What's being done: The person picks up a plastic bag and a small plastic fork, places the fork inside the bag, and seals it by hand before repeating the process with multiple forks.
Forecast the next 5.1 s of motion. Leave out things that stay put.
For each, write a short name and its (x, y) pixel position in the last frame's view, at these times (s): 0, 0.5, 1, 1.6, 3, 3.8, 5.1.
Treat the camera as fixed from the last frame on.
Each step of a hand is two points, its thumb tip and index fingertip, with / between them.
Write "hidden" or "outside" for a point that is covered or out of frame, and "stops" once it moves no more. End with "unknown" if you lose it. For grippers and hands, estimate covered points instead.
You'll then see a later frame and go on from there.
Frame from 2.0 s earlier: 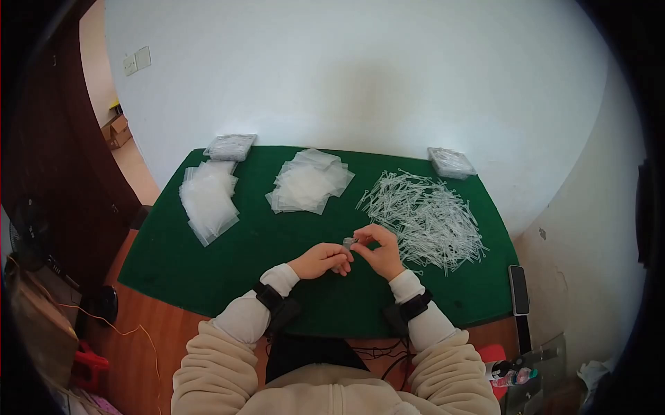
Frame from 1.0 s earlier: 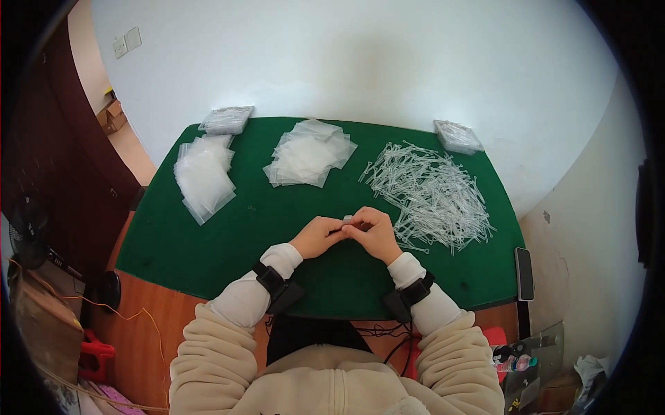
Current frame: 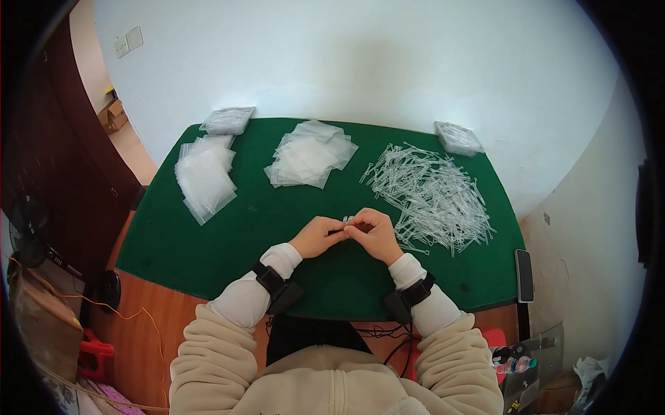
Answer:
left hand: (348, 235)/(348, 233) (347, 236)/(347, 233) (346, 236)/(349, 232) (344, 220)/(348, 222) (351, 231)/(359, 241) (351, 241)/(354, 243) (346, 227)/(351, 229)
right hand: (348, 230)/(350, 227) (349, 230)/(351, 227) (348, 230)/(353, 228) (389, 218)/(391, 208) (359, 217)/(360, 211) (362, 216)/(361, 210) (361, 219)/(362, 194)

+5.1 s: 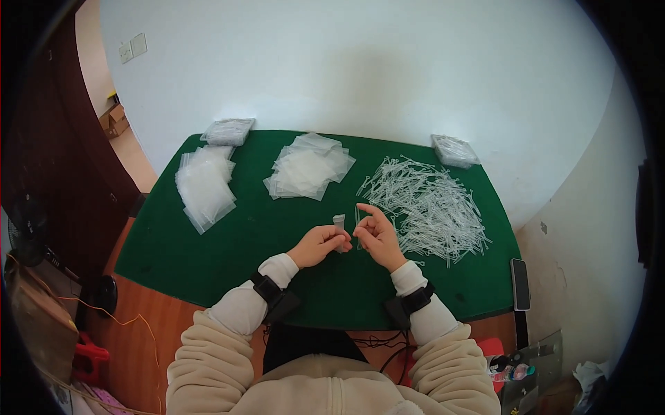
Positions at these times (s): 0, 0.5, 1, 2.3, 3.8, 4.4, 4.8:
bunch of small clear plastic forks: (340, 230) (343, 235) (337, 231) (340, 248) (344, 233) (335, 220) (285, 194)
small clear plastic fork: (357, 226) (356, 233) (347, 240) (352, 234) hidden hidden hidden
left hand: (343, 237)/(348, 239) (346, 242)/(353, 247) (340, 232)/(347, 240) (342, 250)/(347, 258) (345, 245)/(346, 242) (338, 228)/(339, 228) (287, 190)/(295, 192)
right hand: (357, 230)/(359, 205) (357, 231)/(355, 211) (351, 239)/(349, 236) (351, 237)/(360, 207) (347, 240)/(347, 236) (349, 227)/(349, 219) (314, 184)/(320, 170)

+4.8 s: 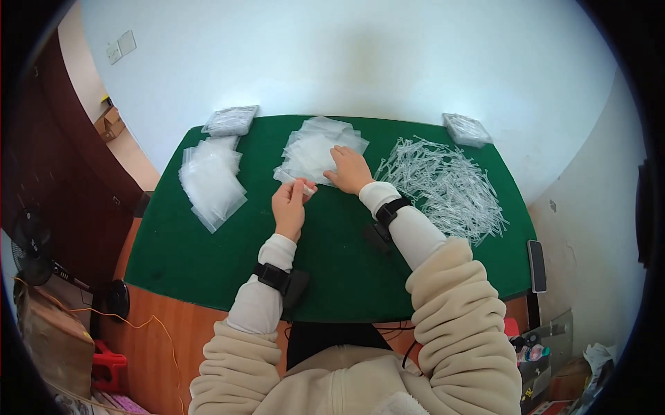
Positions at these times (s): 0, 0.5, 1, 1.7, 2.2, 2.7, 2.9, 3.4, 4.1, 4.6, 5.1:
bunch of small clear plastic forks: (297, 185) (298, 184) (311, 189) (326, 199) (339, 207) (357, 248) (356, 250) (358, 255) (357, 226) (354, 231) (356, 247)
clear zip bag: (324, 164) (348, 172) (365, 212) (357, 220) (356, 222) (340, 292) (343, 292) (346, 282) (355, 232) (355, 233) (354, 248)
left hand: (300, 180)/(307, 181) (299, 180)/(306, 180) (313, 185)/(319, 186) (331, 197)/(342, 198) (342, 206)/(351, 209) (356, 257)/(356, 268) (356, 257)/(356, 267) (346, 261)/(347, 252) (352, 220)/(345, 217) (338, 213)/(334, 211) (353, 220)/(347, 231)
right hand: (326, 171)/(331, 156) (347, 179)/(349, 177) (367, 227)/(359, 192) (353, 236)/(361, 195) (354, 228)/(365, 196) (358, 228)/(357, 232) (356, 232)/(356, 235) (359, 234)/(364, 235) (372, 209)/(366, 216) (362, 219)/(364, 224) (359, 223)/(358, 230)

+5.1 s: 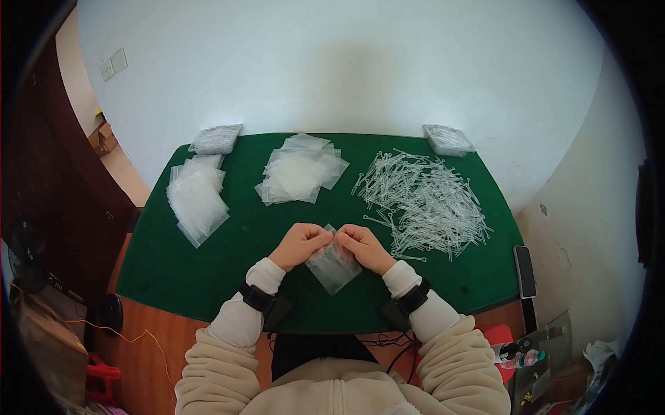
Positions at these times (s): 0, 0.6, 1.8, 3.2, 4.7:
bunch of small clear plastic forks: (335, 260) (344, 272) (348, 263) (338, 272) (330, 268)
clear zip bag: (332, 261) (344, 268) (347, 261) (339, 270) (331, 265)
left hand: (331, 235)/(326, 246) (338, 249)/(331, 259) (333, 243)/(330, 241) (337, 243)/(334, 249) (333, 237)/(329, 234)
right hand: (338, 238)/(337, 244) (339, 237)/(342, 240) (344, 230)/(346, 233) (339, 235)/(340, 240) (344, 235)/(346, 234)

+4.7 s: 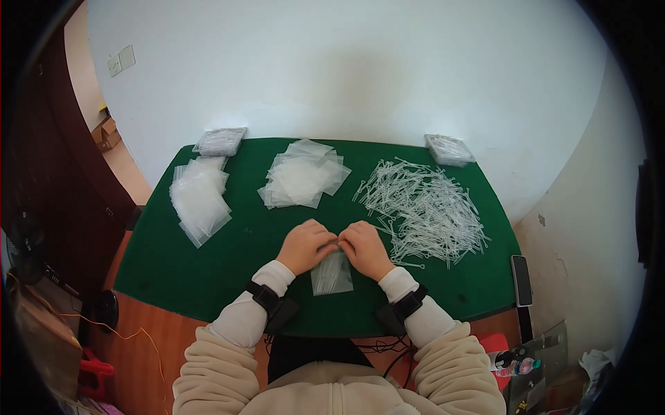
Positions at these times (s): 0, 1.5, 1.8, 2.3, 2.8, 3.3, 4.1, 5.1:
bunch of small clear plastic forks: (330, 272) (329, 271) (329, 272) (344, 274) (339, 267) (331, 277) (342, 275) (334, 275)
clear zip bag: (331, 269) (330, 268) (330, 269) (347, 270) (340, 263) (332, 273) (344, 272) (335, 271)

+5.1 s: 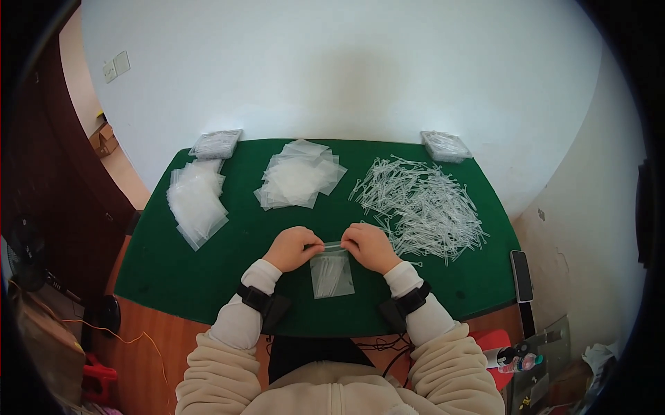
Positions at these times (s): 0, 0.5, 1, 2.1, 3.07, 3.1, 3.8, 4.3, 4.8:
left hand: (321, 251)/(320, 249) (318, 247)/(315, 245) (322, 246)/(319, 244) (325, 254)/(321, 253) (322, 249)/(319, 247) (325, 251)/(322, 249) (319, 234)/(315, 233) (319, 242)/(315, 242) (325, 248)/(321, 246)
right hand: (345, 243)/(349, 242) (350, 239)/(353, 238) (346, 242)/(349, 241) (337, 252)/(340, 250) (345, 238)/(348, 237) (341, 240)/(344, 240) (343, 243)/(345, 241) (356, 227)/(358, 226) (340, 245)/(344, 244)

